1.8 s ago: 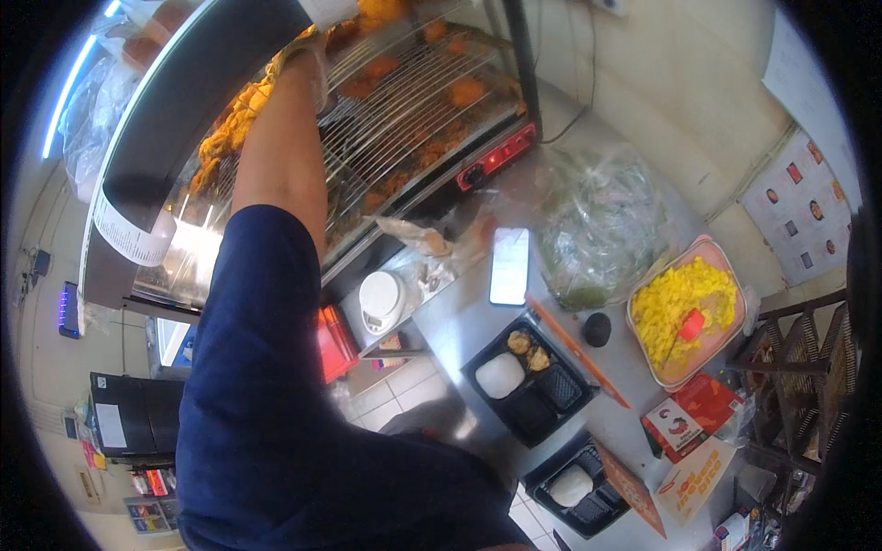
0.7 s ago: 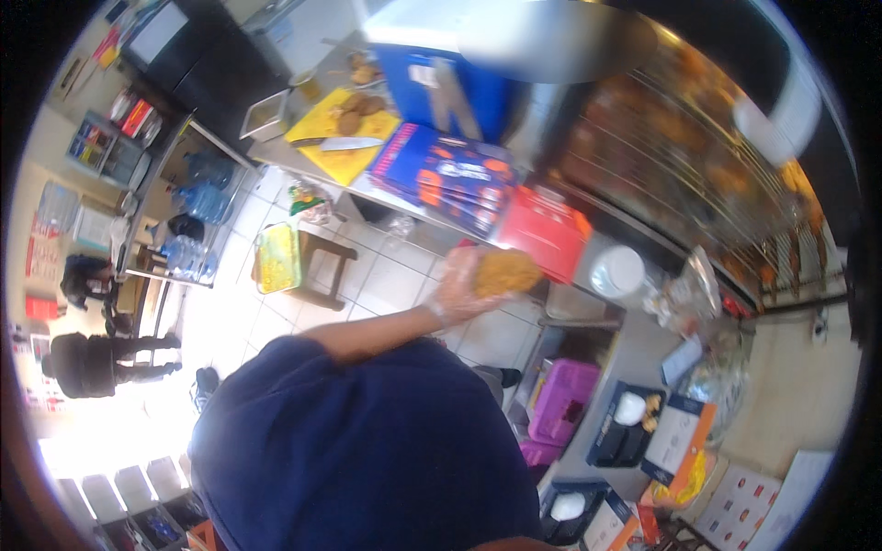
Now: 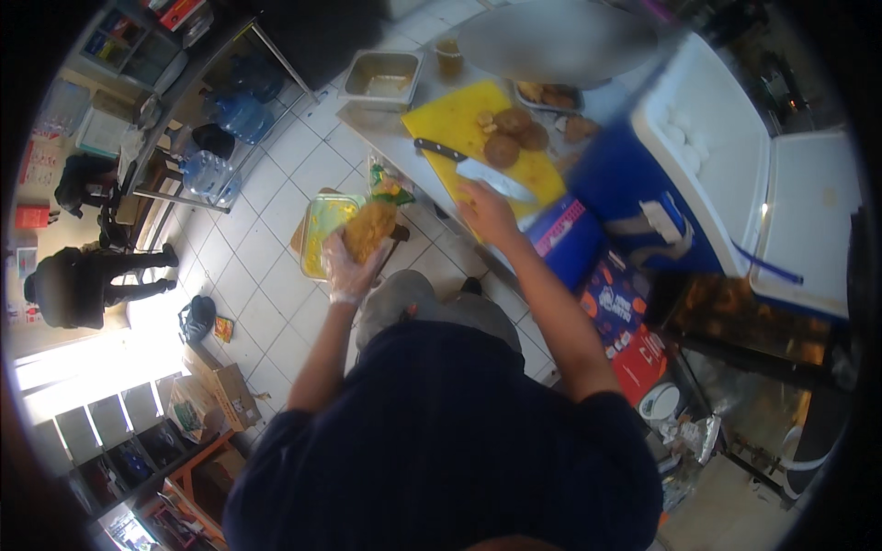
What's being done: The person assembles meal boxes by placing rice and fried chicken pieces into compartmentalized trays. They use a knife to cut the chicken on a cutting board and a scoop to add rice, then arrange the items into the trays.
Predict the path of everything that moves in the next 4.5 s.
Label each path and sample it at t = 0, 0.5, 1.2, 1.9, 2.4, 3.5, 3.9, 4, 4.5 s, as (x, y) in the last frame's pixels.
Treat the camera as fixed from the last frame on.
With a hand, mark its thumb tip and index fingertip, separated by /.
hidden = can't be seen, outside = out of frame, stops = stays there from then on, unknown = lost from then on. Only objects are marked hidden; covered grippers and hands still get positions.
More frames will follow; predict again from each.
breaded fried chicken cutlet: (368, 229) (404, 194) (494, 179) (483, 155) (483, 155) (483, 155) (483, 155) (483, 155) (485, 188)
black-handled kitchen knife: (475, 169) (485, 121) (546, 265) (482, 211) (490, 204) (471, 194) (459, 193) (466, 190) (468, 238)
left hand: (386, 246)/(347, 229) (409, 219)/(396, 183) (489, 206)/(487, 169) (509, 187)/(534, 165) (522, 176)/(544, 156) (500, 167)/(523, 144) (489, 165)/(510, 139) (464, 165)/(497, 128) (449, 213)/(510, 186)
right hand: (463, 206)/(467, 194) (491, 133)/(498, 121) (525, 311)/(531, 312) (480, 240)/(492, 251) (486, 231)/(499, 243) (465, 225)/(478, 239) (455, 225)/(467, 236) (461, 236)/(472, 244) (446, 270)/(448, 277)

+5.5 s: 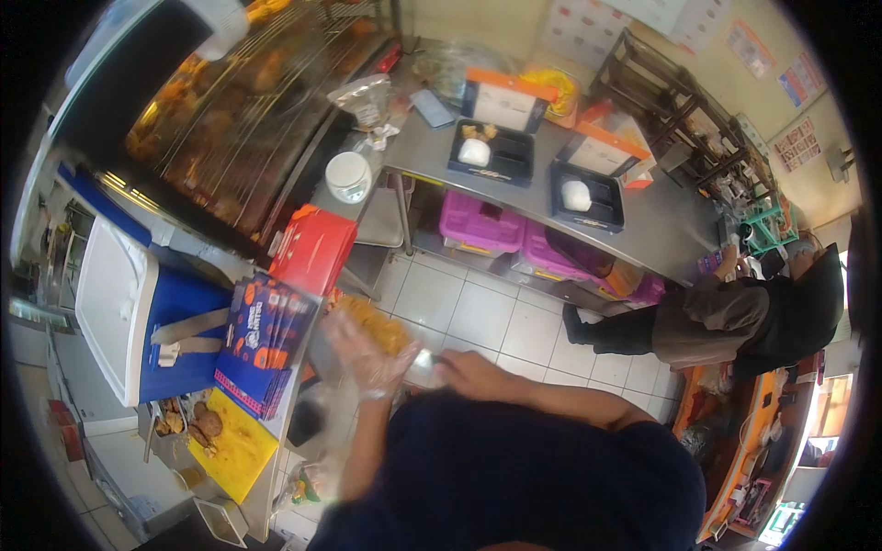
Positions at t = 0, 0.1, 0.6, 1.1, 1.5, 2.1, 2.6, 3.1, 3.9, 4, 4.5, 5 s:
breaded fried chicken cutlet: (372, 324) (425, 280) (534, 162) (516, 161) (518, 162) (518, 158) stops
black-handled kitchen knife: (420, 365) (464, 328) (564, 198) (565, 182) (548, 177) (568, 170) (464, 168) (390, 210) (399, 283) (402, 283) (391, 280) (328, 334)
left hand: (418, 345)/(340, 312) (469, 305)/(398, 262) (556, 182)/(513, 150) (516, 178)/(495, 153) (524, 175)/(507, 151) (528, 164)/(511, 148) (411, 221)/(395, 208) (333, 287)/(344, 283) (407, 400)/(414, 406) (394, 386)/(401, 393) (385, 426)/(395, 433) (313, 427)/(326, 429)
right hand: (433, 372)/(438, 370) (480, 335)/(484, 337) (580, 202)/(586, 211) (592, 199)/(597, 203) (572, 198)/(577, 198) (585, 184)/(586, 183) (491, 204)/(493, 201) (419, 241)/(427, 236) (432, 275)/(434, 272) (435, 275)/(437, 272) (428, 270)/(429, 268) (368, 329)/(366, 321)

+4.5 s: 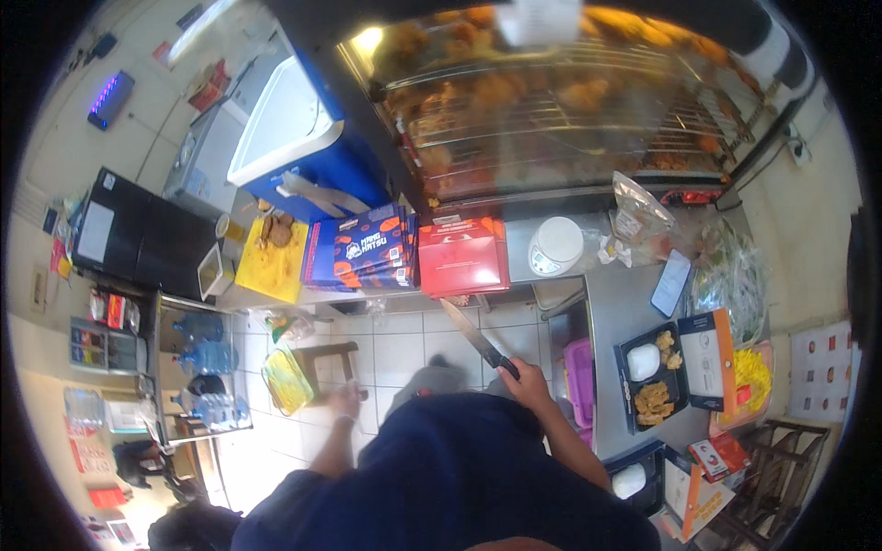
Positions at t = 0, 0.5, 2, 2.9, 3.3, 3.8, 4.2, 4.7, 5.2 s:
black-handled kitchen knife: (477, 339) (386, 311) (650, 62) (653, 57) (649, 58) (652, 48) (674, 76) (496, 303) (444, 328)
left hand: (354, 381)/(354, 390) (324, 322)/(330, 332) (368, 390)/(377, 400) (364, 387)/(374, 397) (357, 390)/(368, 399) (369, 394)/(379, 404) (376, 396)/(384, 404) (386, 378)/(389, 387) (387, 348)/(391, 357)
right hand: (500, 370)/(506, 368) (414, 346)/(422, 340) (582, 81)/(560, 80) (587, 77)/(564, 70) (584, 77)/(561, 68) (584, 73)/(562, 67) (610, 82)/(589, 73) (513, 340)/(519, 324) (478, 354)/(480, 336)

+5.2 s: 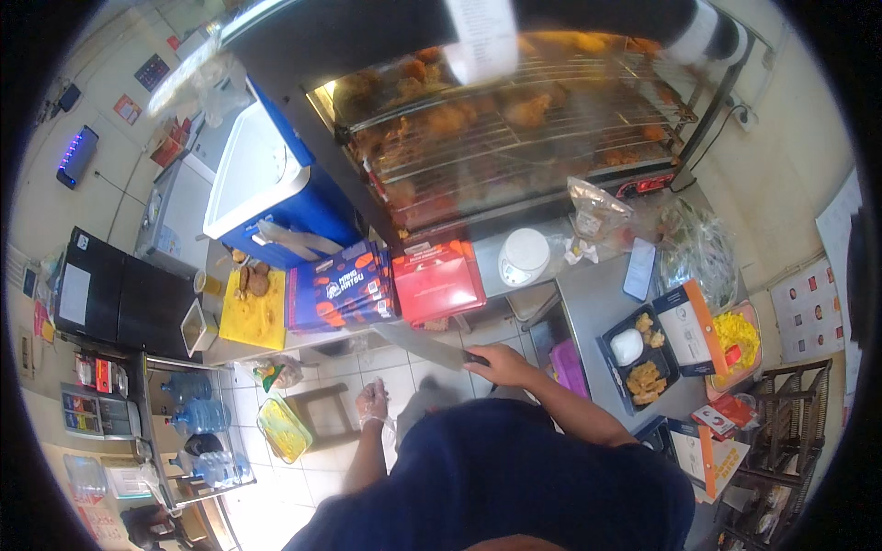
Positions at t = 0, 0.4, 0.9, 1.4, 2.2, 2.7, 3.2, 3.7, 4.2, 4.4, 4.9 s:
black-handled kitchen knife: (430, 350) (307, 373) (257, 309) stops
black compartment tray box with orange-edged lid: (657, 439) (657, 439) (657, 439) (657, 439) (620, 485) (495, 485) (596, 382) (582, 375) stops
white paper-wrapped rice ball: hidden hidden hidden (642, 459) (617, 456) (454, 497) (431, 486) (659, 433) (642, 445) stops
left hand: (377, 382)/(382, 390) (340, 422)/(349, 432) (311, 442)/(324, 447) (336, 382)/(336, 390) (613, 471)/(625, 450) (451, 509)/(463, 470) (434, 488)/(441, 473) (667, 450)/(674, 429) (471, 445)/(473, 437) (370, 435)/(373, 433) (374, 337)/(355, 312)
right hand: (466, 370)/(465, 354) (349, 378)/(348, 366) (285, 319)/(288, 317) (515, 438)/(521, 431) (606, 509)/(615, 508) (523, 495)/(529, 487) (592, 412)/(596, 411) (520, 509)/(523, 504) (510, 475)/(514, 467) (427, 395)/(421, 372) (358, 275)/(353, 261)

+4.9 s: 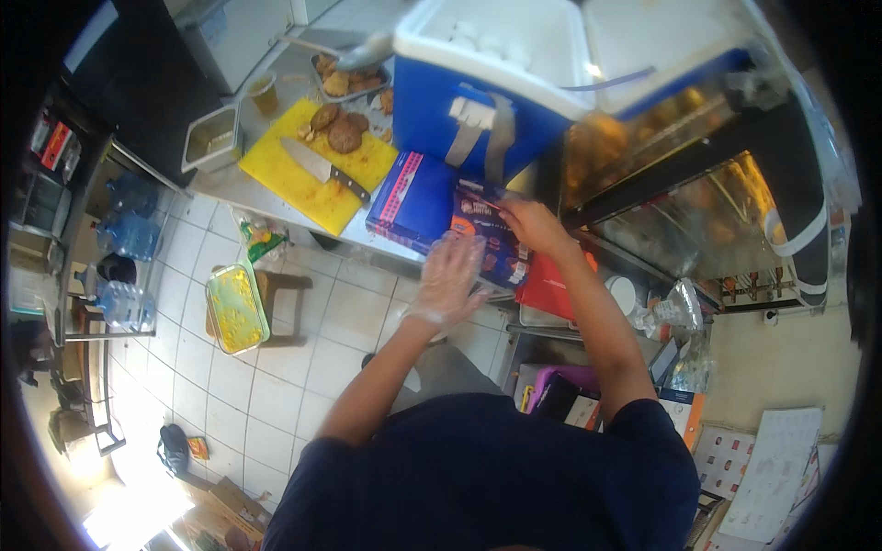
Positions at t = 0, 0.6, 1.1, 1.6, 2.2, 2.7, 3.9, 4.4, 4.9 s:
blue and orange Mang Katsu box: (489, 231) (544, 331) (556, 452) (553, 412) (562, 407) (554, 404) (553, 426) (594, 440) (639, 458)
left hand: (475, 290)/(470, 250) (534, 305)/(508, 246) (519, 399)/(563, 369) (497, 405)/(502, 390) (522, 375)/(520, 392) (531, 395)/(512, 376) (518, 397)/(545, 371) (552, 399)/(574, 382) (578, 399)/(588, 383)
right hand: (500, 217)/(499, 198) (538, 377)/(547, 361) (538, 475)/(549, 460) (535, 435)/(576, 433) (547, 414)/(572, 420) (528, 409)/(536, 406) (496, 432)/(498, 432) (545, 440)/(543, 445) (589, 467)/(598, 484)

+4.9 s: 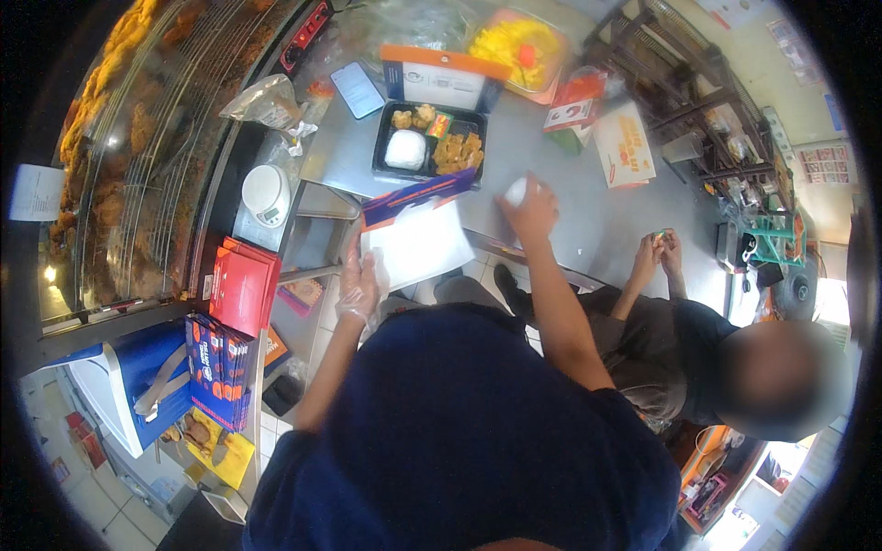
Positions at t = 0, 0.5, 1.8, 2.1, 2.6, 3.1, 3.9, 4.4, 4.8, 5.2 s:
black-handled kitchen knife: (219, 452) hidden (228, 455) (224, 454) (224, 449) (211, 431) (232, 457) (233, 455) (233, 446) (226, 458)
white paper-wrapped rice ball: (521, 193) (543, 189) hidden hidden hidden hidden hidden hidden hidden hidden
blue and orange Mang Katsu box: (418, 234) (578, 172) hidden hidden (267, 451) hidden hidden hidden hidden hidden
round brown patty: hidden hidden (202, 441) (201, 440) (196, 443) (234, 451) stops
left hand: (370, 255)/(359, 231) (523, 184)/(508, 179) (218, 420)/(209, 420) (211, 432)/(205, 432) (204, 434)/(201, 436) (246, 441)/(239, 452) (216, 445)/(201, 440) (216, 433)/(202, 423) (215, 425)/(201, 414) (204, 439)/(190, 427)
right hand: (506, 195)/(541, 178) (544, 206)/(558, 168) (247, 432)/(241, 426) (254, 427)/(248, 419) (259, 425)/(254, 415) (251, 411)/(247, 400) (258, 436)/(257, 427) (259, 435)/(258, 425) (262, 428)/(263, 419) (254, 441)/(254, 431)

